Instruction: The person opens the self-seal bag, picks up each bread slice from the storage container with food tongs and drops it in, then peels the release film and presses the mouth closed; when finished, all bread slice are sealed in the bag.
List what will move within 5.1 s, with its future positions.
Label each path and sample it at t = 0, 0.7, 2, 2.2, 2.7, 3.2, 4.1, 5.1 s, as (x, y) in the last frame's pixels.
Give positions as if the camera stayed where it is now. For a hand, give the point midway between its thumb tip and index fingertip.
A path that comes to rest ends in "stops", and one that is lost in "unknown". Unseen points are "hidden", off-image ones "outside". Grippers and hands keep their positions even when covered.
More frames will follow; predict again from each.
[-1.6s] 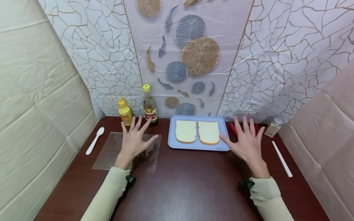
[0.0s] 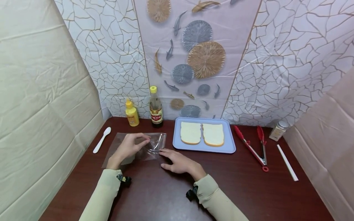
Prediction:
red-tipped metal tongs: (256, 147) (256, 147) (257, 147) (257, 147) (245, 144) (222, 154) (224, 149) (228, 140)
white bread slice: (213, 134) (213, 134) (213, 134) (213, 134) (213, 134) (213, 134) (215, 133) (214, 126)
right hand: (164, 158) (165, 152) (259, 147) (260, 148) (247, 147) (227, 157) (228, 151) (235, 142)

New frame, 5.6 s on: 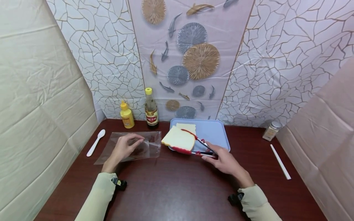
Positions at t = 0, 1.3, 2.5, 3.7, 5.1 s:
red-tipped metal tongs: (195, 147) (180, 152) (173, 152) (164, 150) (157, 151)
white bread slice: (179, 139) (163, 148) (154, 148) (147, 148) (141, 147)
right hand: (207, 148) (190, 152) (183, 151) (175, 151) (167, 150)

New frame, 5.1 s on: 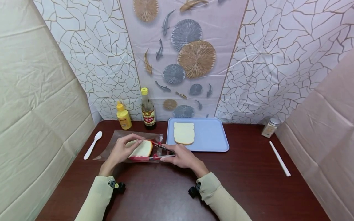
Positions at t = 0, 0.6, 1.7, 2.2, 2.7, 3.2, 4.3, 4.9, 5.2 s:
red-tipped metal tongs: (155, 152) (150, 151) (154, 149) (161, 150) (160, 148) (158, 148) (161, 148) (161, 148) (164, 147)
right hand: (165, 151) (161, 150) (164, 149) (171, 150) (170, 150) (170, 149) (170, 150) (170, 149) (173, 148)

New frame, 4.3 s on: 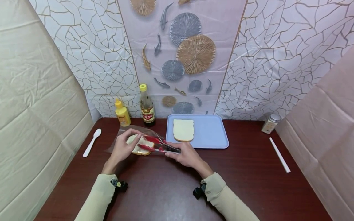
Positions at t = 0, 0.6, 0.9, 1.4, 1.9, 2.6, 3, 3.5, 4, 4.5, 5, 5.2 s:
red-tipped metal tongs: (160, 145) (160, 146) (163, 144) (186, 144) (193, 139) (204, 138) (202, 137) (200, 136) (204, 135) (206, 140) (192, 148) (187, 149)
white bread slice: (184, 130) (184, 130) (184, 130) (184, 130) (184, 130) (188, 127) (187, 126) (188, 126) (189, 126) (186, 130) (170, 142) (165, 145)
right hand: (169, 147) (169, 147) (172, 146) (194, 146) (201, 140) (212, 140) (208, 139) (206, 138) (210, 136) (213, 142) (200, 149) (196, 150)

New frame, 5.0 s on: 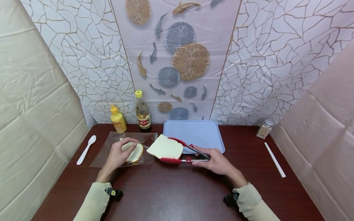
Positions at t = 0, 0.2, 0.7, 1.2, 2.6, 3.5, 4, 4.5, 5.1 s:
red-tipped metal tongs: (188, 153) (183, 155) (176, 153) (170, 151) (156, 152) (146, 152) (142, 151) (145, 151) (164, 152)
white bread slice: (165, 148) (161, 151) (154, 151) (148, 148) (138, 148) (130, 149) (125, 146) stops
right hand: (196, 154) (192, 155) (184, 153) (178, 151) (165, 152) (155, 152) (151, 150) (154, 150) (172, 151)

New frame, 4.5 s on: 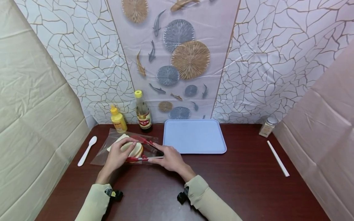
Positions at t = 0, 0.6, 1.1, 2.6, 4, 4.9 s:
red-tipped metal tongs: (145, 152) (165, 152) (200, 147) (247, 144) (247, 148) (247, 148)
white bread slice: (132, 154) (132, 154) (132, 154) (132, 154) (118, 154) (125, 156)
left hand: (141, 142) (140, 142) (141, 143) (138, 142) (154, 139) (156, 144)
right hand: (154, 150) (173, 152) (207, 149) (252, 148) (161, 149) (157, 145)

